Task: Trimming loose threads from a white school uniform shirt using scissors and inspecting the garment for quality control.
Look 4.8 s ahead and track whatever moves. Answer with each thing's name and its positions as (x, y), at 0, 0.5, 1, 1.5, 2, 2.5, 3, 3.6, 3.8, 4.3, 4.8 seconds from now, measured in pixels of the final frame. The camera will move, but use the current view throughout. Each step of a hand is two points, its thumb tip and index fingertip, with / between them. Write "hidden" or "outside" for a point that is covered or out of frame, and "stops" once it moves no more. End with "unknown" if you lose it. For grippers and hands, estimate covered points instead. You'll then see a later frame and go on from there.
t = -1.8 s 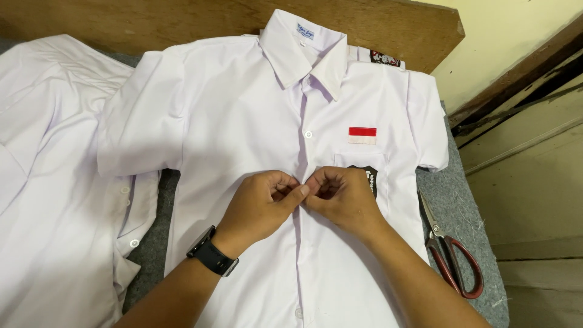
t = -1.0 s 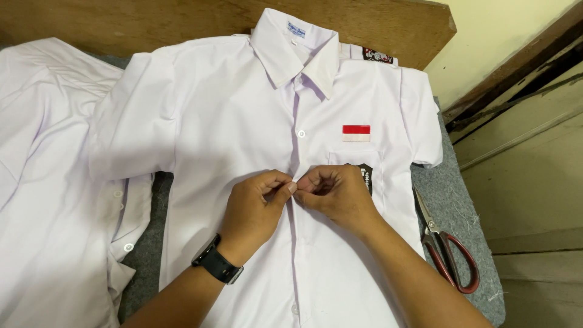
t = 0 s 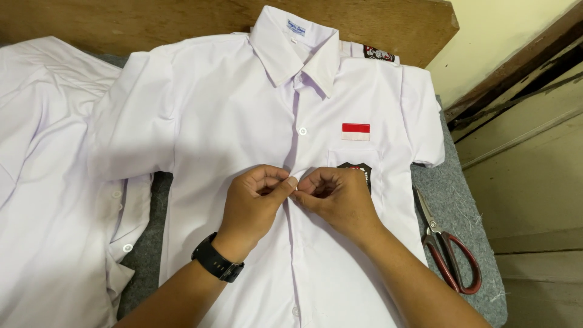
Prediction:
white short-sleeved uniform shirt with flag patch: (291, 180) (292, 181) (292, 182) (291, 182) (290, 181) (292, 181) (291, 181) (292, 193) (292, 198) stops
left hand: (292, 179)/(290, 179) (289, 180)/(280, 183) (287, 179)/(274, 183) (288, 181)/(276, 183) (293, 189)/(281, 177) (290, 188)/(269, 179) (289, 188)/(275, 178) (283, 221)/(282, 213) (283, 254)/(285, 249) (293, 251)/(292, 242) (304, 249)/(302, 247)
right hand: (291, 198)/(297, 192) (293, 195)/(297, 194) (295, 194)/(298, 193) (297, 198)/(299, 193) (301, 191)/(304, 195) (302, 188)/(301, 195) (298, 189)/(300, 198) (306, 212)/(313, 217) (291, 243)/(310, 250) (309, 251)/(308, 252) (309, 250)/(309, 251)

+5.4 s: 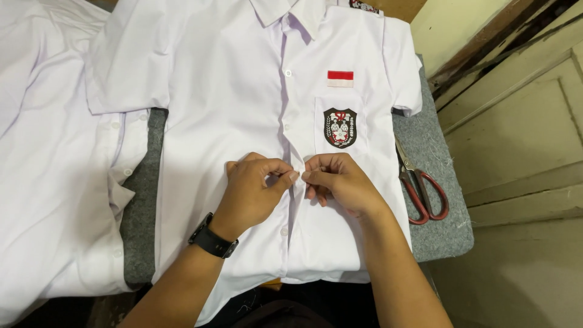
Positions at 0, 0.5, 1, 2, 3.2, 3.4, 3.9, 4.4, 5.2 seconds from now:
left hand: (290, 174)/(293, 182) (281, 165)/(289, 167) (280, 180)/(284, 177) (279, 178)/(279, 175) (281, 175)/(292, 169) (281, 178)/(288, 172) (274, 175)/(289, 169) (278, 178)/(282, 171) (287, 171)/(287, 172)
right hand: (305, 177)/(300, 180) (299, 178)/(303, 181) (292, 184)/(296, 184) (293, 186)/(294, 185) (299, 183)/(292, 180) (284, 188)/(290, 181) (284, 184)/(293, 181) (287, 184)/(294, 179) (292, 182)/(299, 178)

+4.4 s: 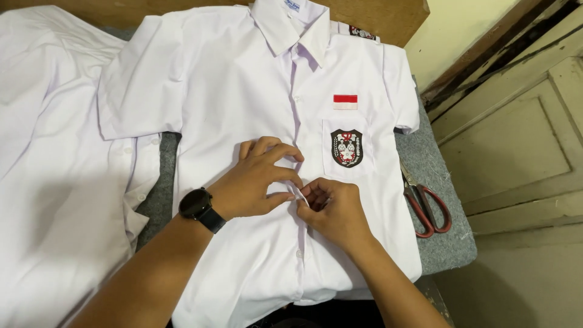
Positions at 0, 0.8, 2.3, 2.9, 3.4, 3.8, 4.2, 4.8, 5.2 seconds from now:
white short-sleeved uniform shirt with flag patch: (290, 155) (288, 156) (291, 155) (293, 154) (295, 154) (298, 160) (302, 168) stops
left hand: (291, 199)/(294, 192) (300, 192)/(299, 193) (298, 189)/(299, 190) (302, 192)/(300, 195) (296, 183)/(287, 195) (297, 260)/(300, 262) (313, 277)/(319, 270) (314, 278)/(307, 267) (307, 274)/(309, 269)
right hand: (299, 205)/(305, 199) (304, 202)/(309, 198) (305, 203)/(308, 206) (310, 193)/(311, 205) (313, 196)/(311, 204) (297, 261)/(320, 263) (326, 266)/(321, 267) (329, 266)/(329, 270) (324, 271)/(322, 267)

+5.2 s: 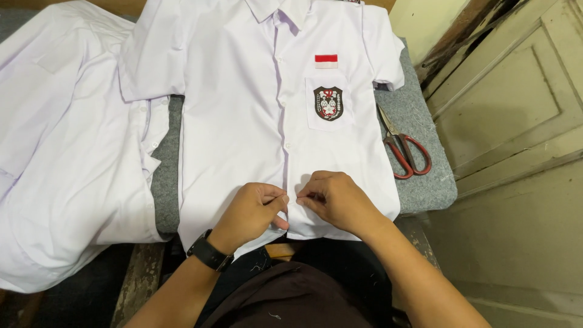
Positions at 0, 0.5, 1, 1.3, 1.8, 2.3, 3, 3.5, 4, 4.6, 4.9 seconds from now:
left hand: (284, 200)/(290, 200) (283, 194)/(292, 197) (274, 191)/(284, 196) (273, 197)/(280, 194) (278, 206)/(281, 195) (285, 198)/(282, 199) (290, 195)/(293, 192) (287, 192)/(293, 195) (287, 196)/(292, 197) (287, 197)/(290, 198) (273, 188)/(274, 182)
right hand: (302, 201)/(301, 198) (314, 197)/(320, 221) (323, 324)/(311, 309) (291, 199)/(302, 202) (290, 196)/(300, 200) (304, 191)/(303, 197) (297, 197)/(294, 198) (300, 194)/(297, 202) (297, 193)/(297, 201) (295, 198)/(298, 202) (297, 198)/(299, 201)

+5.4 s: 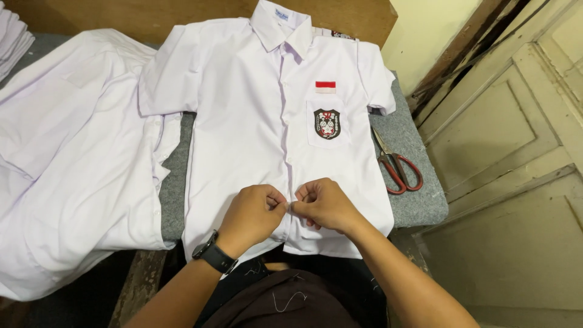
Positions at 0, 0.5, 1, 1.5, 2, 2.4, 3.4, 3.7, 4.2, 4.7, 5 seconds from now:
left hand: (284, 206)/(283, 204) (289, 204)/(287, 203) (289, 203)/(287, 203) (288, 205)/(288, 200) (282, 205)/(293, 195) (279, 203)/(288, 196) (283, 201)/(296, 191) (284, 200)/(289, 204) (283, 200)/(289, 204) (283, 200)/(286, 207) (282, 200)/(284, 208)
right hand: (293, 210)/(298, 210) (295, 208)/(300, 204) (298, 210)/(295, 210) (297, 204)/(295, 206) (297, 203)/(295, 205) (284, 214)/(292, 205) (289, 210)/(296, 206) (292, 208)/(298, 206) (290, 208)/(302, 217) (292, 206)/(291, 200) (292, 206)/(295, 206)

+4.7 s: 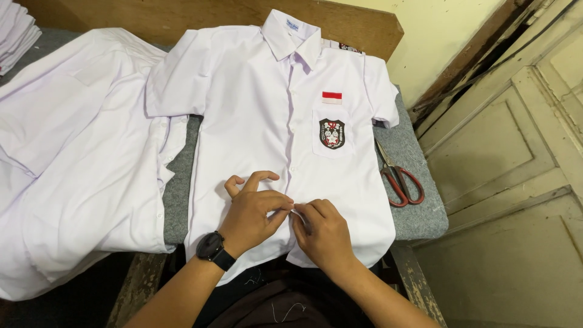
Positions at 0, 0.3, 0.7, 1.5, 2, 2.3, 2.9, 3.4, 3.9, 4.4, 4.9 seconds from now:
left hand: (288, 208)/(290, 214) (287, 207)/(289, 215) (285, 211)/(290, 214) (287, 207)/(287, 212) (290, 206)/(292, 207) (297, 209)/(295, 209) (300, 209)/(299, 208) (296, 206)/(302, 206) (294, 210)/(295, 213) (220, 223)/(193, 228) (181, 229)/(179, 244)
right hand: (296, 214)/(296, 208) (297, 213)/(300, 213) (297, 213)/(302, 222) (299, 210)/(306, 226) (302, 206)/(302, 208) (304, 204)/(303, 213) (305, 203)/(303, 214) (307, 199)/(305, 210) (304, 202)/(304, 209) (406, 219)/(422, 242) (393, 251)/(398, 263)

